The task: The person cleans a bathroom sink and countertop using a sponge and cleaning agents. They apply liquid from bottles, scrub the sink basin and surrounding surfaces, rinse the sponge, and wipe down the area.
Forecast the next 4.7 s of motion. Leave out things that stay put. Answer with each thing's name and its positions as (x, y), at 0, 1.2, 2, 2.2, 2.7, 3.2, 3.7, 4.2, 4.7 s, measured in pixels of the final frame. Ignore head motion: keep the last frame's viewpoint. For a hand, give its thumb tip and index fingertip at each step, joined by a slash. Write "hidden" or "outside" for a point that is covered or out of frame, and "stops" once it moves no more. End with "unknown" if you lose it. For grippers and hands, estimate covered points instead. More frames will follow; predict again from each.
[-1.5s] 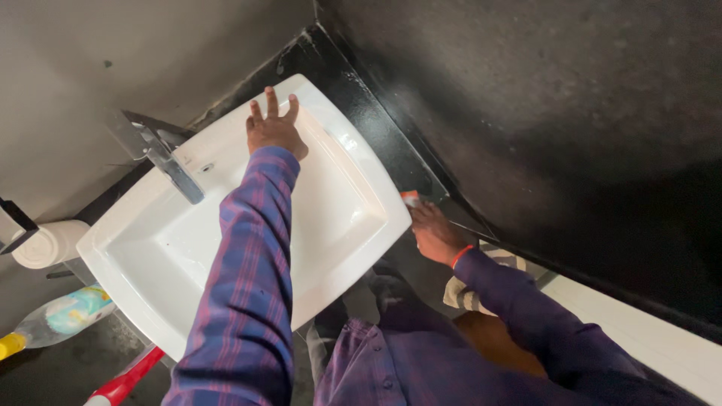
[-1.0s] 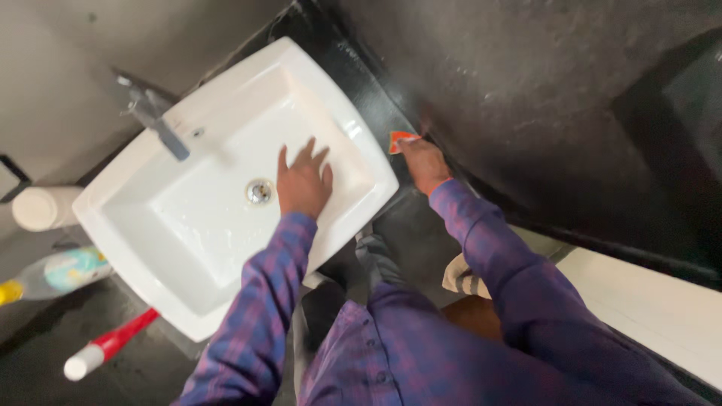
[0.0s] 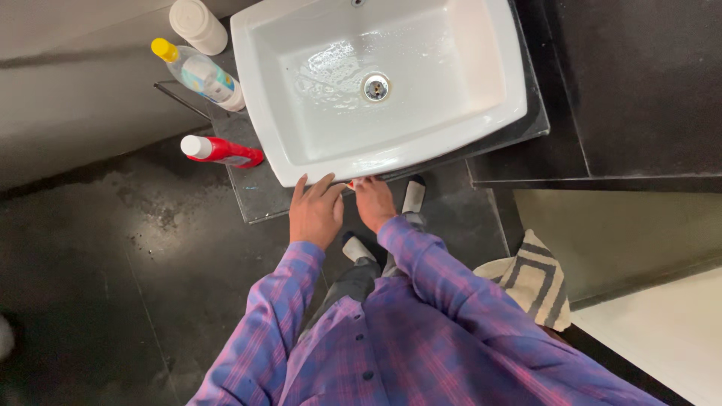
orange sponge: (358, 183) (552, 96) (550, 64) (555, 81) (559, 77) (563, 73) outside outside outside
left hand: (338, 197)/(342, 186) (491, 166)/(500, 153) (491, 166)/(500, 153) (487, 168)/(496, 155) (485, 166)/(490, 156) (488, 153)/(491, 144) (502, 149)/(494, 140) (497, 157)/(488, 145) (500, 151)/(489, 140)
right hand: (361, 189)/(356, 181) (553, 104)/(552, 101) (551, 77)/(548, 70) (557, 96)/(550, 87) (489, 160)/(485, 159) (559, 78)/(568, 65) outside outside outside

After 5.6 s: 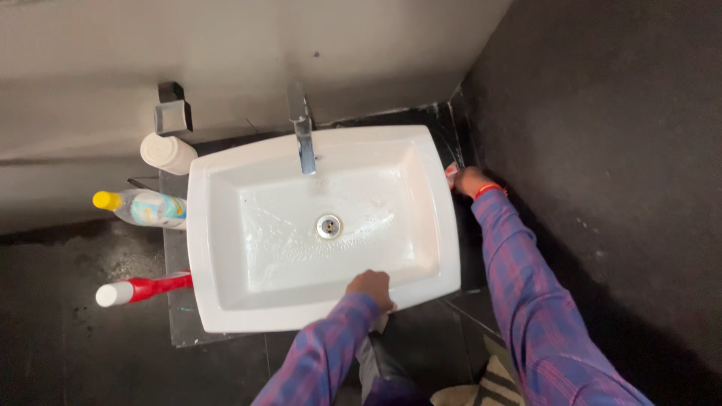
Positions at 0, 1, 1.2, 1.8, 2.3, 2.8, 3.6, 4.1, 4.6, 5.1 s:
orange sponge: (452, 174) (353, 332) (305, 341) (218, 352) (307, 334) (185, 356) (117, 370) (189, 362) (134, 356) (81, 362)
left hand: (393, 309)/(383, 291) (266, 350)/(265, 346) (211, 372)/(213, 365) outside outside outside outside outside outside outside
right hand: (448, 174)/(450, 179) (351, 336)/(356, 331) (304, 347)/(308, 342) (219, 371)/(220, 365) (306, 347)/(309, 343) (191, 378)/(182, 366) (126, 387)/(113, 380) (194, 380)/(192, 375) (133, 368)/(131, 360) (95, 389)/(75, 374)

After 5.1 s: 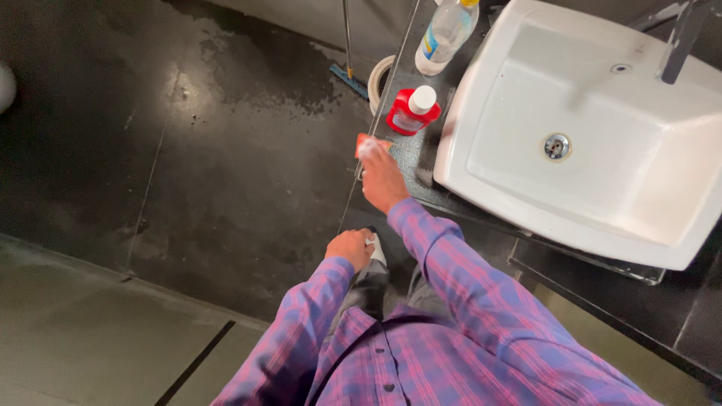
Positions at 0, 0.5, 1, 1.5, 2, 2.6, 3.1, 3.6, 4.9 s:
orange sponge: (370, 147) (412, 168) (368, 160) (360, 140) (388, 186) (364, 192) (430, 221) (523, 268) (584, 287)
left hand: (372, 246)/(370, 238) (377, 245)/(374, 238) (371, 248)/(370, 240) (363, 252)/(363, 242) (367, 251)/(365, 243) (370, 255)/(368, 247) (401, 268)/(399, 259) (471, 304)/(466, 292) (480, 305)/(476, 294)
right hand: (367, 175)/(362, 153) (400, 200)/(406, 167) (369, 183)/(362, 166) (361, 164)/(361, 156) (390, 204)/(381, 190) (365, 209)/(360, 193) (428, 238)/(424, 226) (521, 283)/(521, 270) (570, 292)/(582, 284)

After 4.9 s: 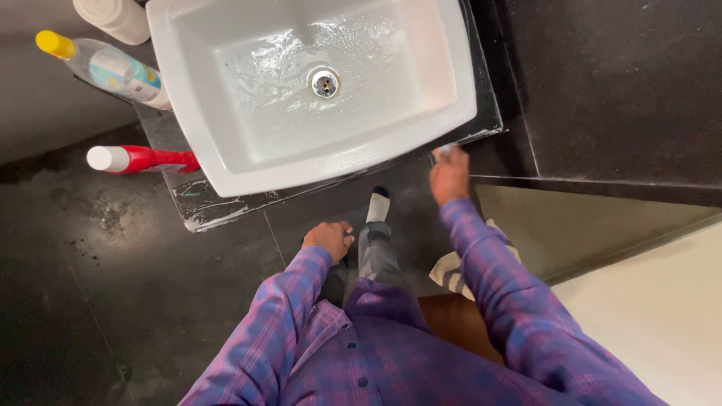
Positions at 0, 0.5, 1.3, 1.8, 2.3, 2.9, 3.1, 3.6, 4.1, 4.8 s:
orange sponge: (444, 152) (285, 190) (199, 219) (186, 212) (149, 189) (132, 184) (130, 184) (130, 182) (138, 182) (137, 179)
red cleaner bottle with white cap: (144, 159) (144, 159) (144, 159) (144, 159) (107, 145) (118, 153) (118, 154) (119, 152) (85, 148) outside
left hand: (352, 239)/(349, 229) (281, 249)/(279, 239) (211, 220)/(222, 219) (179, 216)/(182, 217) (140, 191)/(144, 193) (124, 189)/(128, 191) (122, 189)/(128, 191) (123, 186)/(128, 189) (131, 186)/(135, 187) (128, 183)/(132, 183)
right hand: (437, 165)/(442, 151) (285, 206)/(276, 191) (194, 254)/(185, 237) (141, 218)/(124, 199) (61, 165)/(32, 125) (87, 173)/(76, 143) (90, 173)/(79, 143) (95, 170)/(85, 141) (63, 163)/(57, 133) outside

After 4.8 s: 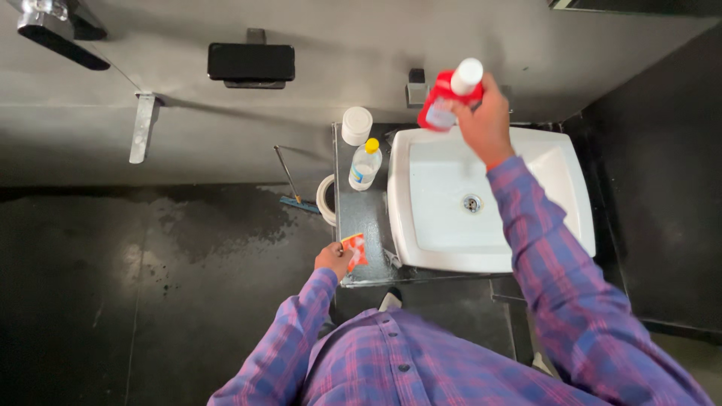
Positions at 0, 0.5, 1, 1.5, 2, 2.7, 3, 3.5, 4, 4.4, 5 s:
orange sponge: (354, 250) (356, 249) (360, 248) (358, 246) (360, 241) (338, 249) (336, 244) (350, 243) (364, 240) (400, 230) (422, 217)
red cleaner bottle with white cap: (450, 98) (420, 44) (413, 47) (418, 53) (391, 46) stops
clear bottle with yellow cap: (364, 165) (364, 165) (364, 165) (364, 165) (364, 165) (363, 171) (377, 153) (409, 153) (488, 183) (574, 163) (611, 125)
left hand: (351, 251)/(344, 253) (353, 251)/(343, 257) (355, 249)/(346, 254) (354, 248)/(346, 253) (356, 244)/(347, 248) (333, 252)/(330, 253) (332, 247)/(328, 247) (344, 245)/(339, 243) (361, 242)/(355, 241) (398, 231)/(389, 231) (421, 220)/(412, 214)
right hand: (444, 104)/(463, 82) (428, 40)/(432, 8) (417, 45)/(434, 6) (404, 55)/outside (411, 129)/(425, 104) (349, 175)/(373, 150) (366, 155)/(392, 133) (396, 153)/(424, 133) (476, 180)/(509, 165) (569, 153)/(608, 147) (604, 119)/(646, 114)

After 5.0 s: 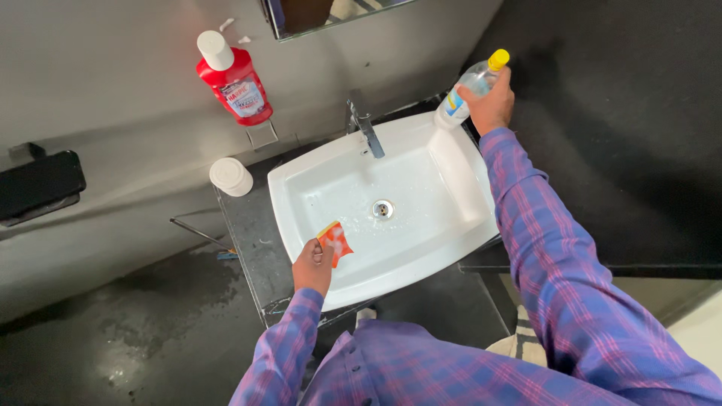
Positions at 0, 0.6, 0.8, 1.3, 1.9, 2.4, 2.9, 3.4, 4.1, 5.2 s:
orange sponge: (333, 242) (337, 242) (338, 242) (338, 241) (338, 241) (334, 242) (336, 240) (342, 245) (386, 249) (229, 264)
clear bottle with yellow cap: (469, 91) (463, 106) (463, 103) (421, 103) (406, 111) (402, 109) (405, 111) (486, 118) (545, 214) (457, 208)
left hand: (330, 247)/(324, 243) (335, 245)/(329, 243) (335, 244)/(329, 243) (335, 244)/(329, 242) (333, 244)/(329, 242) (330, 244)/(325, 244) (333, 242)/(328, 242) (338, 247)/(331, 246) (384, 250)/(376, 248) (224, 269)/(227, 272)
right hand: (458, 89)/(492, 71) (446, 108)/(497, 79) (449, 106)/(481, 83) (411, 107)/(439, 81) (394, 120)/(418, 95) (388, 121)/(422, 84) (393, 120)/(419, 96) (465, 125)/(503, 103) (523, 216)/(562, 206) (247, 226)/(241, 203)

